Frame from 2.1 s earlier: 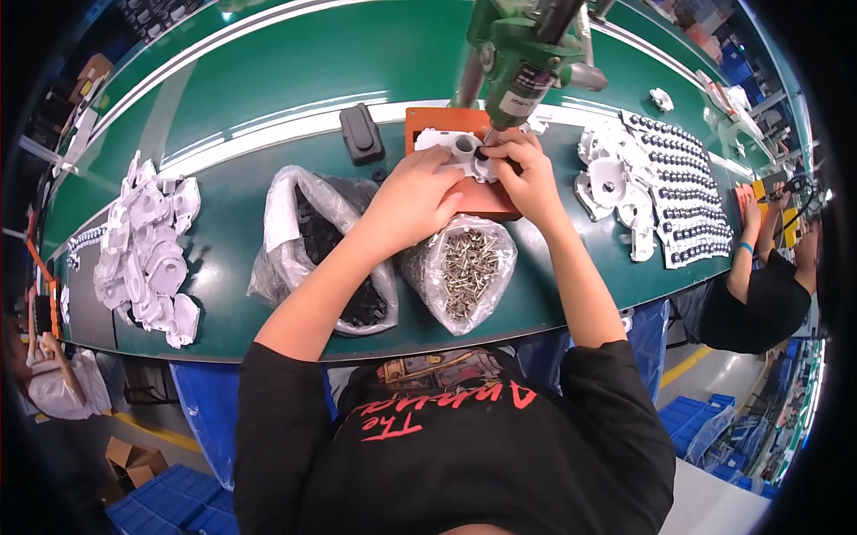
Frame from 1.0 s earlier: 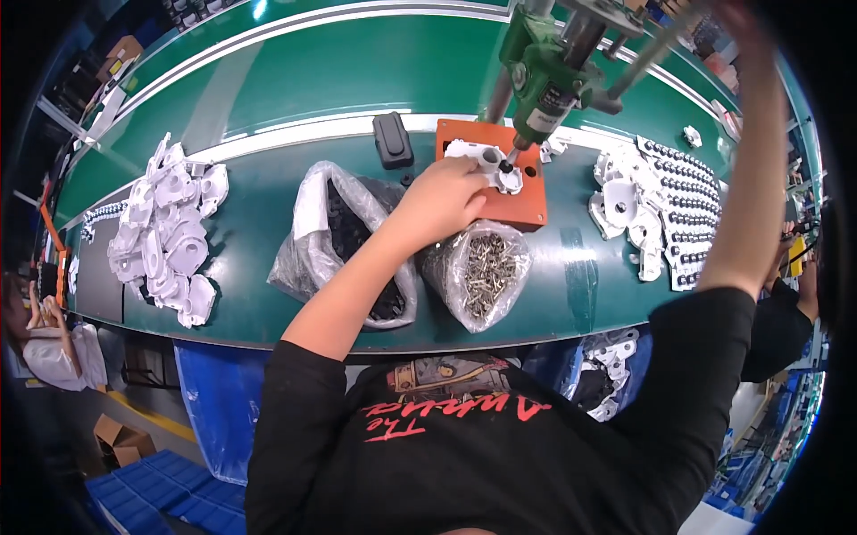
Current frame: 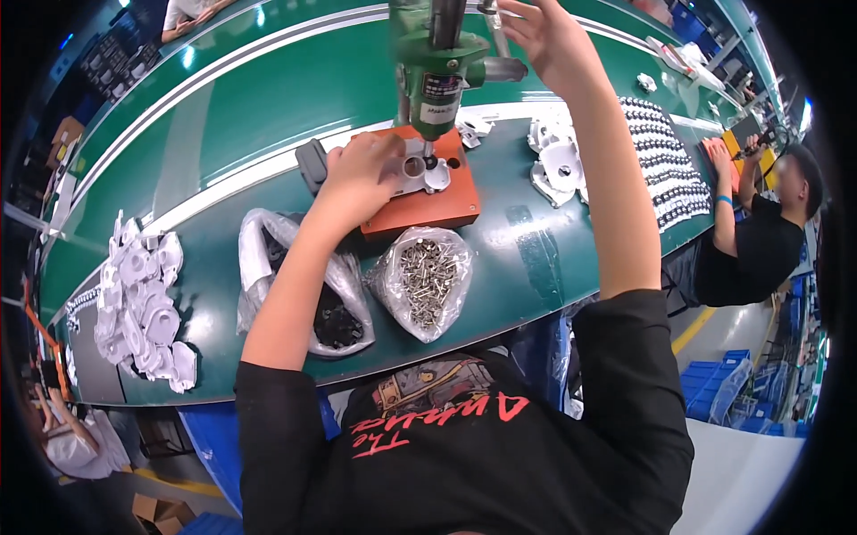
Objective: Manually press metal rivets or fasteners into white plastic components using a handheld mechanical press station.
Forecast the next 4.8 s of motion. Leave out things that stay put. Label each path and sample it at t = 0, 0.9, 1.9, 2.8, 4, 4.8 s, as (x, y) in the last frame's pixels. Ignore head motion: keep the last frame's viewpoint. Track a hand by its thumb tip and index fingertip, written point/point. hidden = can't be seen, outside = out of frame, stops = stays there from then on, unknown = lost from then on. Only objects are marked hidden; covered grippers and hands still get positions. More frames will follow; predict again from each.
white plastic housing assembly: (415, 171) (524, 80) stops
white plastic housing: (178, 366) (179, 361) (302, 285) (336, 308) (379, 321) (387, 180)
white plastic cover with hole: (562, 170) (562, 170) (551, 172) (352, 302) (402, 316) (397, 191)
left hand: (394, 176)/(398, 152) (182, 358)/(166, 355) (291, 299)/(290, 263) (336, 283)/(373, 278) (370, 282)/(396, 273) (372, 200)/(362, 193)
right hand: outside (592, 160)/(595, 143) (550, 187)/(548, 180) (389, 340)/(359, 298) (398, 351)/(385, 262) (428, 270)/(425, 250)

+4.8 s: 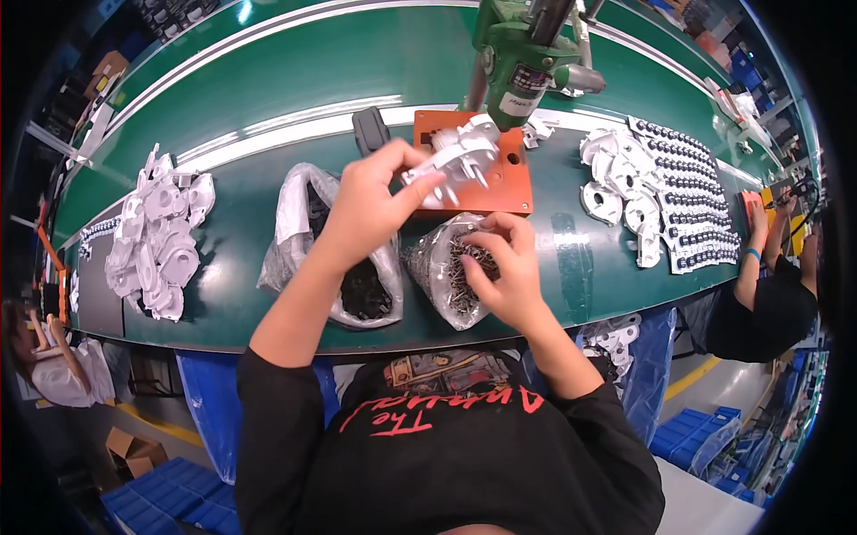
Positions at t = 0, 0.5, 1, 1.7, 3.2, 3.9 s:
metal rivet pin: hidden hidden hidden (460, 260) (502, 140) (502, 145)
left hand: (433, 175)/(423, 167) (435, 162)/(437, 155) (454, 173)/(451, 163) (367, 285)/(361, 279) (483, 121)/(472, 120) (496, 145)/(505, 131)
right hand: (470, 256)/(472, 236) (464, 259)/(465, 239) (461, 262)/(460, 243) (470, 263)/(474, 252) (508, 141)/(507, 138) (511, 141)/(508, 138)

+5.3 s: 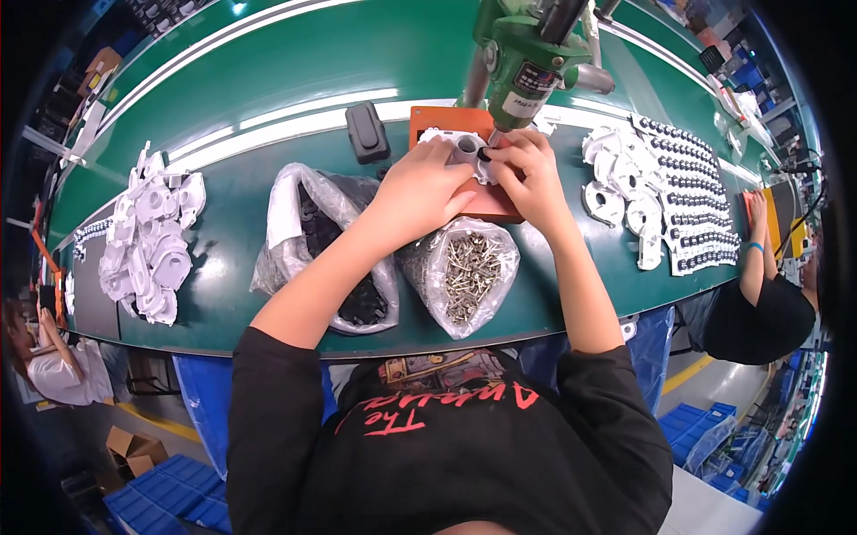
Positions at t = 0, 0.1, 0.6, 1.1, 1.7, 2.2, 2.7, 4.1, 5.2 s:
metal press lever with red knob: (592, 33) (592, 33) (590, 25) (619, 172) (589, 34) stops
white plastic housing: (458, 150) (459, 153) (467, 153) (464, 153) (474, 155) (312, 105) (458, 50) stops
white plastic housing: (158, 305) (158, 305) (158, 305) (158, 305) (158, 305) (158, 305) (141, 301) (461, 225) (468, 157)
white plastic cover with hole: (603, 203) (603, 203) (603, 203) (603, 203) (603, 203) (603, 203) (595, 228) (486, 258) hidden
left hand: (468, 193)/(462, 173) (468, 192)/(463, 173) (466, 180)/(467, 169) (451, 180)/(455, 166) (443, 154)/(455, 126) (332, 104)/(314, 88) (170, 270)/(152, 259) (448, 285)/(439, 230) (462, 177)/(462, 161)
right hand: (495, 168)/(492, 152) (504, 178)/(499, 153) outside (602, 341)/(614, 306) outside (583, 234)/(596, 207) (590, 239)/(608, 204) (466, 263)/(508, 183) (471, 280)/(466, 271)

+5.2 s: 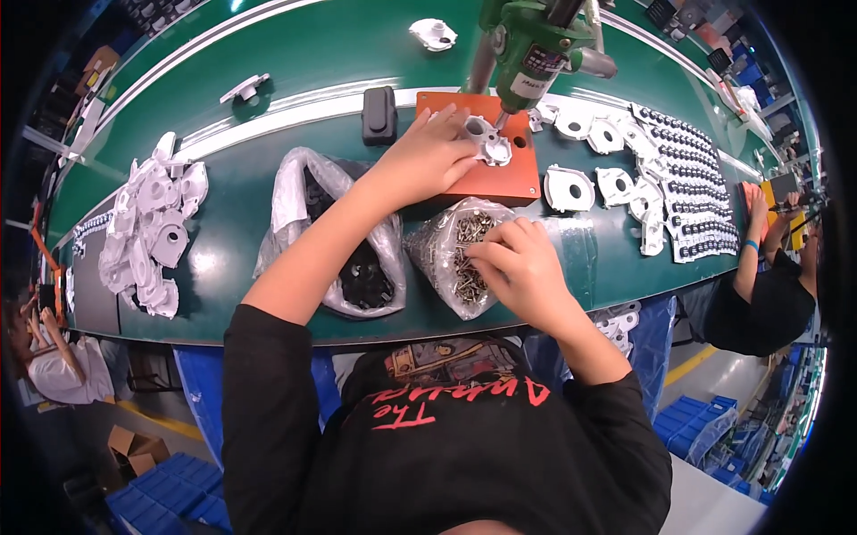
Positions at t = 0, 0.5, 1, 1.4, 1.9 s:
small black plastic wheel: hidden hidden (360, 261) (425, 118) hidden
metal rivet pin: hidden (520, 225) (525, 219) (534, 182) (522, 122)
left hand: (469, 160)/(469, 145) (362, 272)/(361, 263) (351, 256)/(358, 246) (418, 128)/(414, 128) (489, 126)/(480, 119)
right hand: (480, 262)/(476, 251) (528, 228)/(523, 218) (530, 227)/(528, 212) (539, 185)/(537, 174) (528, 124)/(525, 117)

